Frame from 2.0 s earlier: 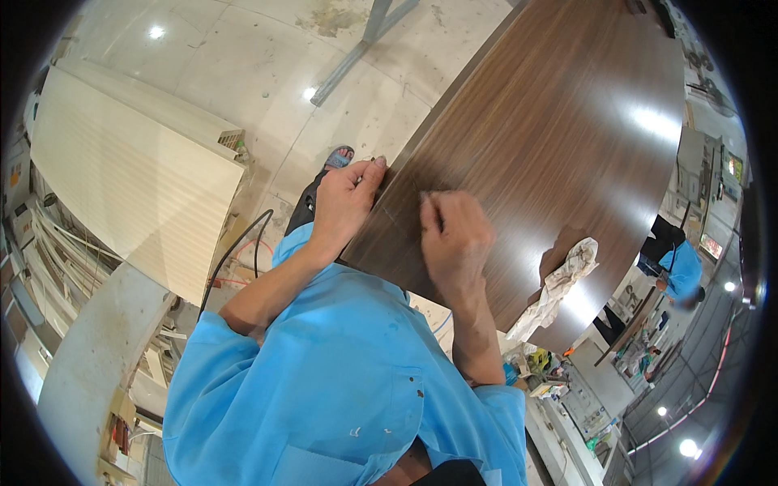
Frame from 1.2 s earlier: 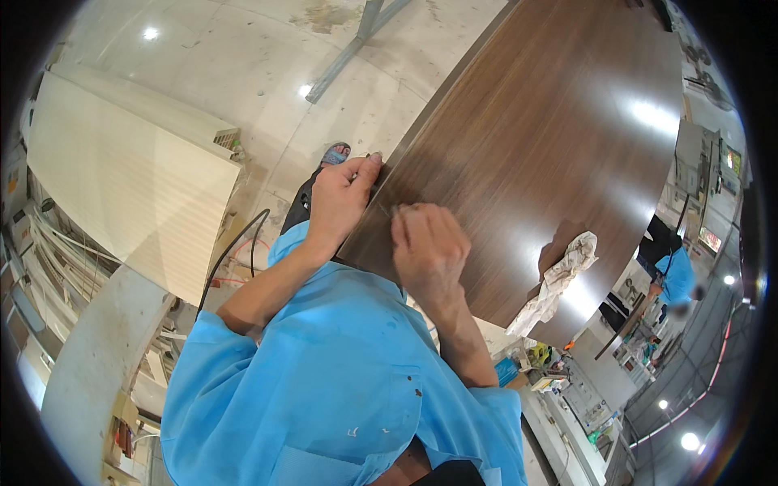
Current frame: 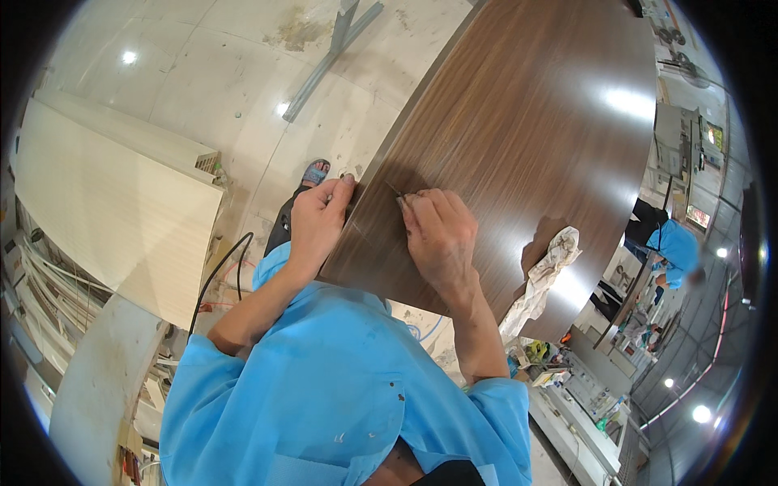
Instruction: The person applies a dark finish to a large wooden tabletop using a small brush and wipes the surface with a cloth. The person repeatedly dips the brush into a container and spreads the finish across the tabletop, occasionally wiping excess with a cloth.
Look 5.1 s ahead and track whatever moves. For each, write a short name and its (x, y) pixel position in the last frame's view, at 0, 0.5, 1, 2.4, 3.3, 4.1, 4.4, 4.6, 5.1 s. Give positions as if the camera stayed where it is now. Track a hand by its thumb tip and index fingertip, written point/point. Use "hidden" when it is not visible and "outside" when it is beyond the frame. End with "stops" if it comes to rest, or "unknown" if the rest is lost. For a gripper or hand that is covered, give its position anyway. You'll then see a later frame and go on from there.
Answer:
stained white cloth: (545, 277) (545, 277) (545, 277) (545, 277) (587, 186) (517, 223) (442, 131) (240, 314) (413, 243)
small thin brush: hidden hidden hidden (312, 165) (239, 261) (143, 300) (124, 279) (111, 260) (243, 242)
flat metal scraper blade: (397, 193) (443, 151) (466, 120) (372, 168) (272, 245) (151, 271) (134, 253) (135, 248) (271, 260)
left hand: (346, 179)/(351, 192) (346, 178)/(351, 195) (343, 178)/(353, 198) (320, 152)/(333, 147) (219, 219)/(243, 214) (105, 288)/(118, 266) (87, 264)/(103, 246) (76, 234)/(99, 227) (255, 192)/(267, 215)
right hand: (407, 204)/(414, 206) (449, 163)/(457, 168) (473, 133)/(480, 138) (377, 193)/(388, 189) (556, 151)/(566, 142) (530, 187)/(541, 166) (425, 137)/(422, 114) (256, 274)/(234, 262) (389, 226)/(418, 202)

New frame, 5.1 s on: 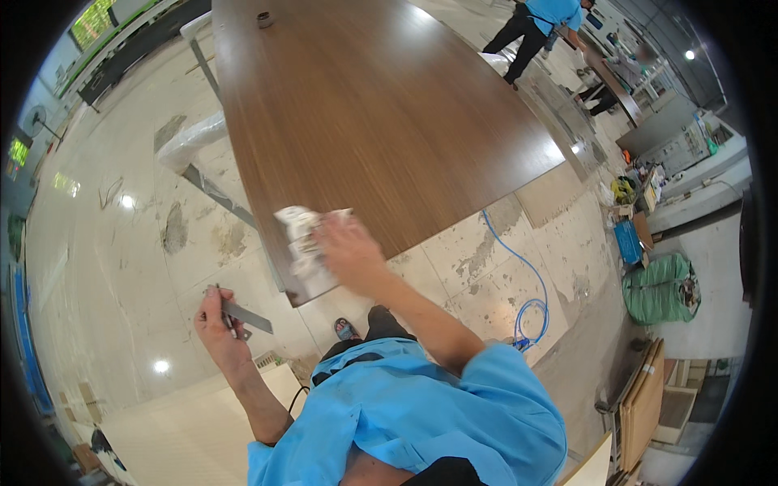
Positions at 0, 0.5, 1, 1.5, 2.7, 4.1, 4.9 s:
stained white cloth: (309, 245) (486, 147) (344, 159) (344, 159) (330, 179) stops
small thin brush: (226, 316) (280, 266) (347, 209) (412, 160) (451, 199) (454, 200) (458, 197)
flat metal scraper blade: (248, 317) (273, 290) (385, 168) (441, 173) hidden hidden hidden
left hand: (207, 288)/(226, 297) (241, 253)/(255, 268) (366, 146)/(372, 146) (431, 159)/(439, 156) (344, 175)/(347, 164) stops
right hand: (326, 259)/(317, 230) (474, 150)/(497, 146) (397, 152)/(386, 147) (445, 161)/(420, 155) (456, 205)/(457, 199) (456, 208)/(460, 199) (463, 204)/(464, 198)

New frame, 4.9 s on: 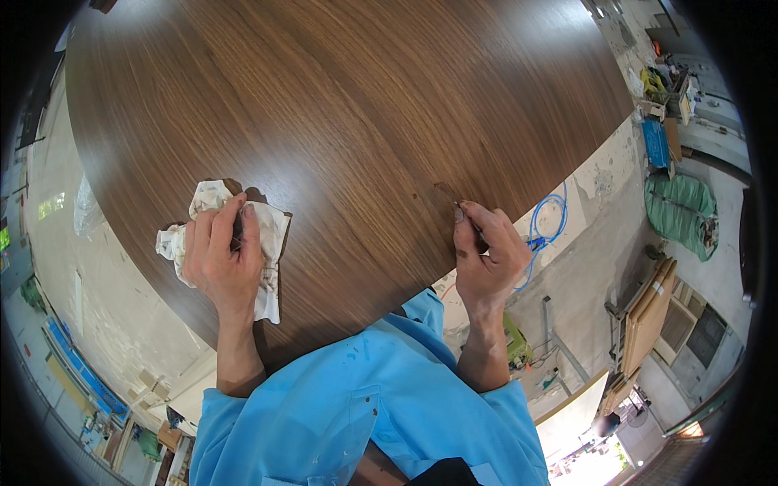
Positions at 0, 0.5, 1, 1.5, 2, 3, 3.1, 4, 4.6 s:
stained white cloth: (225, 242) (225, 241) (219, 240) (329, 168) (386, 218) (353, 254) (278, 191) (252, 318) (264, 326)
small thin brush: (453, 200) (452, 203) (510, 204) (581, 204) (616, 211) (623, 238) (621, 237) (309, 323) hidden
left hand: (248, 208)/(242, 196) (247, 209)/(241, 197) (248, 255)/(236, 236) (345, 223)/(353, 197) (406, 232)/(418, 216) (347, 307)/(365, 297) (303, 238)/(306, 217) (197, 347)/(223, 346) (235, 327)/(243, 318)
right hand: (462, 214)/(464, 206) (455, 217)/(459, 208) (505, 208)/(504, 203) (577, 221)/(576, 213) (614, 223)/(609, 213) (625, 245)/(616, 238) (620, 247)/(612, 238) (308, 327)/(285, 318) unknown

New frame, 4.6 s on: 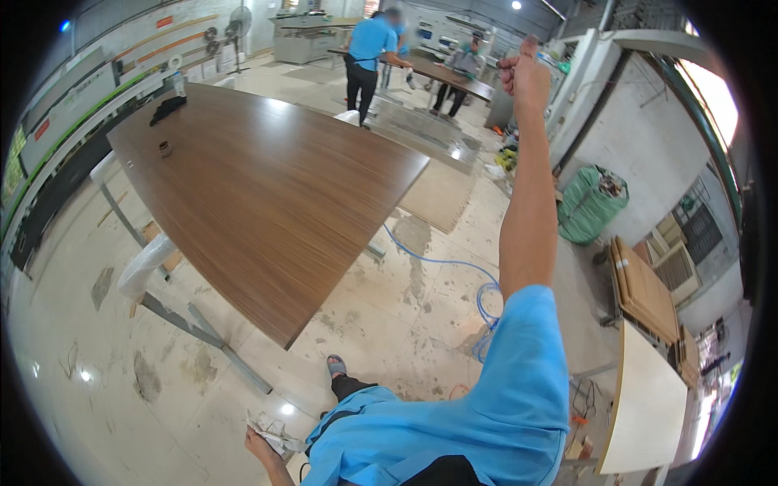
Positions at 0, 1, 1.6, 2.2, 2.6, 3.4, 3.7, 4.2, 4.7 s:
stained white cloth: (277, 437) (311, 448) outside hidden hidden hidden hidden hidden hidden
small thin brush: hidden hidden (219, 229) (298, 258) (315, 267) hidden hidden hidden (441, 269)
left hand: (247, 424)/(255, 418) (291, 468)/(293, 460) outside (160, 367)/(163, 361) (242, 268)/(240, 288) (418, 71)/(406, 48) (481, 59)/(470, 35) (519, 99)/(514, 76) (462, 232)/(432, 115)
right hand: (524, 40)/(498, 67) (279, 159)/(274, 165) (216, 226)/(217, 232) (291, 272)/(291, 253) (313, 259)/(307, 259) (502, 106)/(514, 116) (529, 75)/(533, 73) (547, 104)/(549, 104) (431, 269)/(429, 254)

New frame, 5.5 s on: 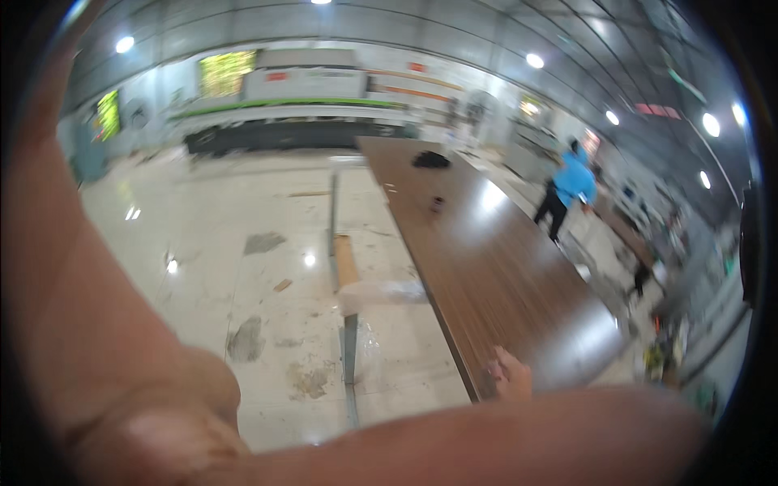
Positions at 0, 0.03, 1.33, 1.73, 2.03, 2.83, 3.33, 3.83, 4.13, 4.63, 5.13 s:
small thin brush: hidden hidden hidden (448, 469) outside outside (575, 455) (550, 441) (534, 444) (524, 440) (439, 378)
small jar of dark finish: (438, 203) (438, 203) (436, 209) (438, 214) (463, 250) (489, 386) (496, 359) (411, 392) (387, 426) (409, 410) (366, 354)
left hand: outside outside (443, 215)/(429, 201) (445, 219)/(438, 207) (466, 255)/(466, 241) (497, 399)/(505, 370) (514, 372)/(509, 341) (439, 398)/(413, 378) (413, 430)/(386, 417) (429, 417)/(402, 397) (374, 365)/(368, 337)
right hand: (491, 365)/(493, 350) (491, 364)/(493, 350) (512, 423)/(535, 419) (443, 464)/(462, 470) outside outside/(523, 485) (569, 458)/(569, 456) (550, 445)/(546, 444) (537, 447)/(533, 447) (522, 441)/(521, 435) (434, 383)/(434, 384)

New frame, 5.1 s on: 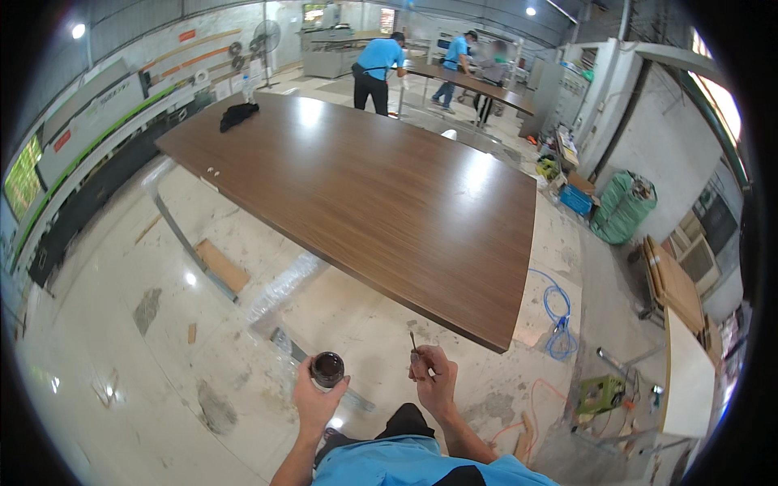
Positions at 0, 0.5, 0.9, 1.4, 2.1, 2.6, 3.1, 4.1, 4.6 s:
small thin brush: (415, 345) (351, 319) (333, 285) (362, 301) (312, 274) (288, 255) (292, 264) (307, 292) (320, 295)
small jar of dark finish: (327, 369) (291, 331) (279, 291) (312, 270) (297, 255) (293, 255) (293, 261) (303, 283) (293, 286)
left hand: (347, 377)/(316, 357) (306, 342)/(283, 316) (294, 303)/(273, 277) (320, 285)/(310, 255) (300, 271)/(299, 240) (294, 271)/(294, 233) (292, 278)/(294, 238) (301, 297)/(305, 263) (296, 301)/(299, 270)
right hand: (415, 354)/(415, 353) (349, 325)/(350, 325) (329, 292)/(332, 290) (355, 310)/(357, 310) (306, 282)/(309, 284) (290, 269)/(290, 262) (295, 272)/(294, 265) (304, 297)/(306, 297) (314, 303)/(315, 303)

